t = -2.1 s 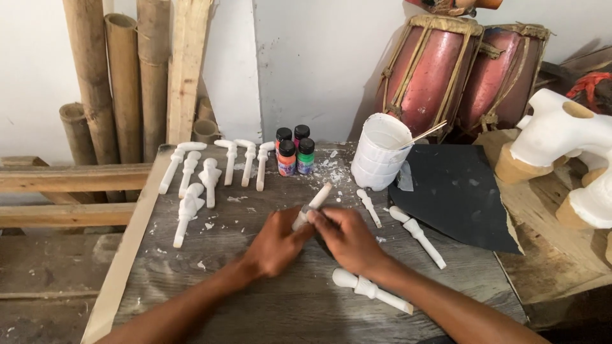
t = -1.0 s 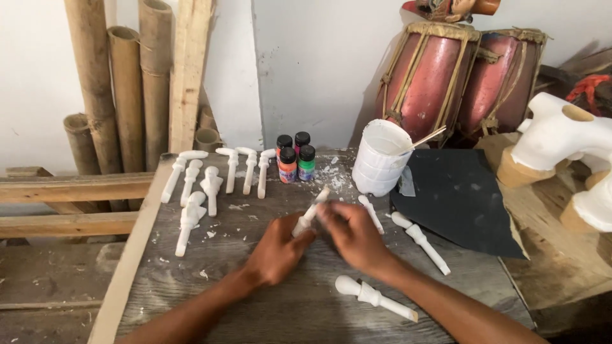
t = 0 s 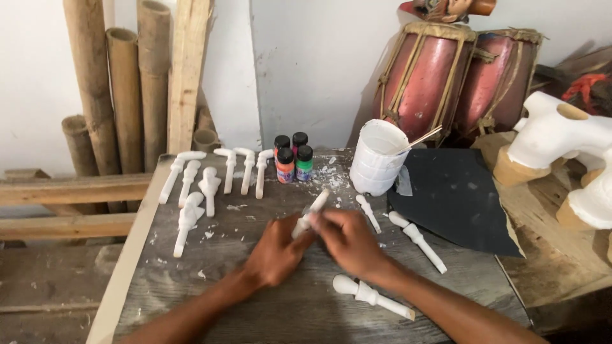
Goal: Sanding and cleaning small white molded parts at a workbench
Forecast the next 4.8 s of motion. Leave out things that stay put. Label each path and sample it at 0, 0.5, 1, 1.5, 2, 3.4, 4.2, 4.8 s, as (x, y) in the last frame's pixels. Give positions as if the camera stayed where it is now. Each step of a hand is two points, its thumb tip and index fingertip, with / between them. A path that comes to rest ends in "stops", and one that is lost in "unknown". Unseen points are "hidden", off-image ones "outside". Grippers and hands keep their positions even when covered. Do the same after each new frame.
small gray sandpaper piece: (309, 214) (307, 217) (305, 218) (306, 217) (305, 218) (328, 197) (326, 196) (318, 201)
right hand: (312, 220)/(322, 245) (309, 223)/(321, 247) (311, 218)/(320, 244) (310, 220)/(324, 246) (307, 223)/(316, 246) (327, 199)/(339, 227) (325, 199)/(339, 224) (320, 206)/(333, 233)

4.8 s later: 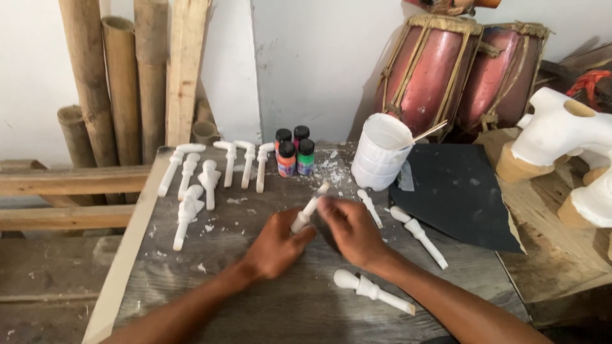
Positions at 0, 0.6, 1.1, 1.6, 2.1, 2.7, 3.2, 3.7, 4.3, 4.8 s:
small gray sandpaper piece: (319, 198) (306, 213) (315, 201) (320, 194) (319, 191) (317, 197) (319, 192) (320, 191) (319, 194) (322, 188)
left hand: (315, 228)/(312, 238) (315, 229)/(307, 239) (314, 231)/(309, 241) (313, 230)/(303, 238) (310, 229)/(298, 237) (313, 230)/(307, 240) (313, 228)/(303, 238) stops
right hand: (322, 203)/(335, 230) (309, 218)/(319, 240) (319, 208)/(328, 238) (320, 200)/(332, 226) (321, 196)/(335, 221) (321, 205)/(335, 234) (321, 196)/(333, 223) (321, 196)/(335, 221) (321, 203)/(330, 229) (323, 192)/(342, 218)

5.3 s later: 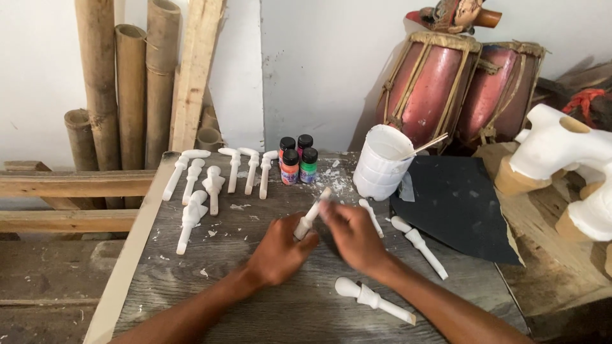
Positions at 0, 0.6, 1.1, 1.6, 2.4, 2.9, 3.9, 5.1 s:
small gray sandpaper piece: (321, 201) (327, 197) (318, 205) (315, 211) (314, 212) (309, 216) (324, 197) (309, 218)
left hand: (314, 235)/(304, 242) (316, 234)/(303, 243) (318, 233)/(311, 242) (318, 232)/(308, 242) (316, 231)/(304, 240) (322, 231)/(317, 242) (317, 236)/(306, 245) (318, 232)/(307, 246)
right hand: (323, 209)/(335, 236) (328, 199)/(347, 223) (321, 211)/(327, 235) (319, 217)/(326, 242) (317, 219)/(325, 244) (310, 222)/(327, 246) (324, 203)/(335, 229) (310, 222)/(317, 247)

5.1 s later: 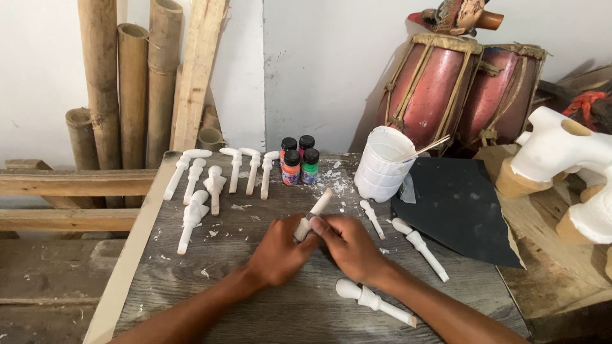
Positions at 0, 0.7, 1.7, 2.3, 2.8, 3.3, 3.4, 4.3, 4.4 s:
small gray sandpaper piece: (311, 218) (320, 204) (351, 181) (339, 195) (325, 209) (317, 219) (336, 194) (332, 202) (322, 215)
left hand: (320, 232)/(309, 246) (319, 239)/(314, 246) (315, 217)/(320, 224) (322, 229)/(326, 229) (320, 233)/(326, 212) (317, 235)/(320, 228) (318, 231)/(324, 228) stops
right hand: (311, 222)/(319, 247) (325, 211)/(325, 238) (355, 191)/(339, 194) (335, 200)/(345, 225) (324, 216)/(334, 240) (317, 222)/(331, 246) (331, 197)/(342, 223) (325, 213)/(337, 237) (323, 219)/(326, 242)

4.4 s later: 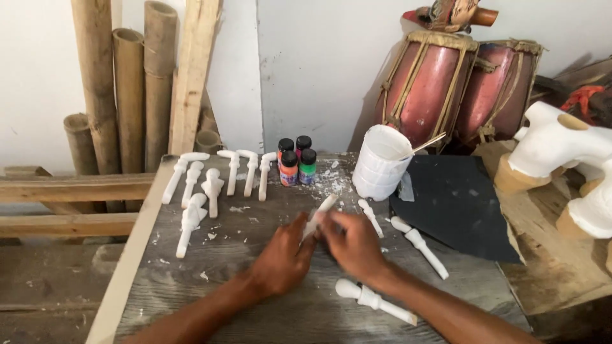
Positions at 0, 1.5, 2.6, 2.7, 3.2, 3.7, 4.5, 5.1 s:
white molded puppet arm piece: (313, 223) (314, 223) (319, 218) (317, 213) (300, 210) (303, 211) (310, 220) (312, 221)
small gray sandpaper piece: (319, 216) (330, 205) (349, 186) (349, 189) (341, 188) (348, 199) (332, 196) (328, 206)
left hand: (318, 234)/(324, 227) (320, 237)/(323, 235) (319, 225)/(323, 231) (315, 220)/(319, 228) (307, 212)/(310, 214) (306, 226)/(310, 216) (317, 232)/(315, 223) (319, 233)/(322, 224)
right hand: (320, 220)/(323, 242) (326, 212)/(329, 234) (354, 191)/(340, 206) (355, 194)/(349, 215) (345, 196)/(332, 196) (339, 197)/(334, 207) (329, 201)/(352, 221) (327, 210)/(336, 233)

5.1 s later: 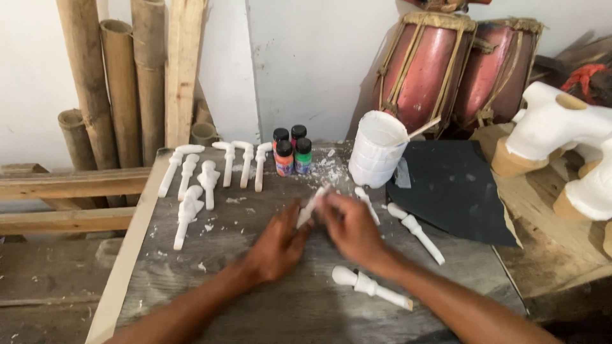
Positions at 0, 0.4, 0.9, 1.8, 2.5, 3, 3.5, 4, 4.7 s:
small gray sandpaper piece: (321, 197) (310, 207) (313, 206) (317, 202) (318, 199) (325, 189) (324, 186) (327, 188) (310, 208)
right hand: (320, 200)/(330, 223) (309, 214)/(307, 224) (310, 212)/(302, 220) (316, 207)/(306, 216) (315, 205)/(310, 218) (322, 198)/(328, 215) (323, 189)/(348, 210) (321, 190)/(339, 213) (307, 213)/(305, 227)

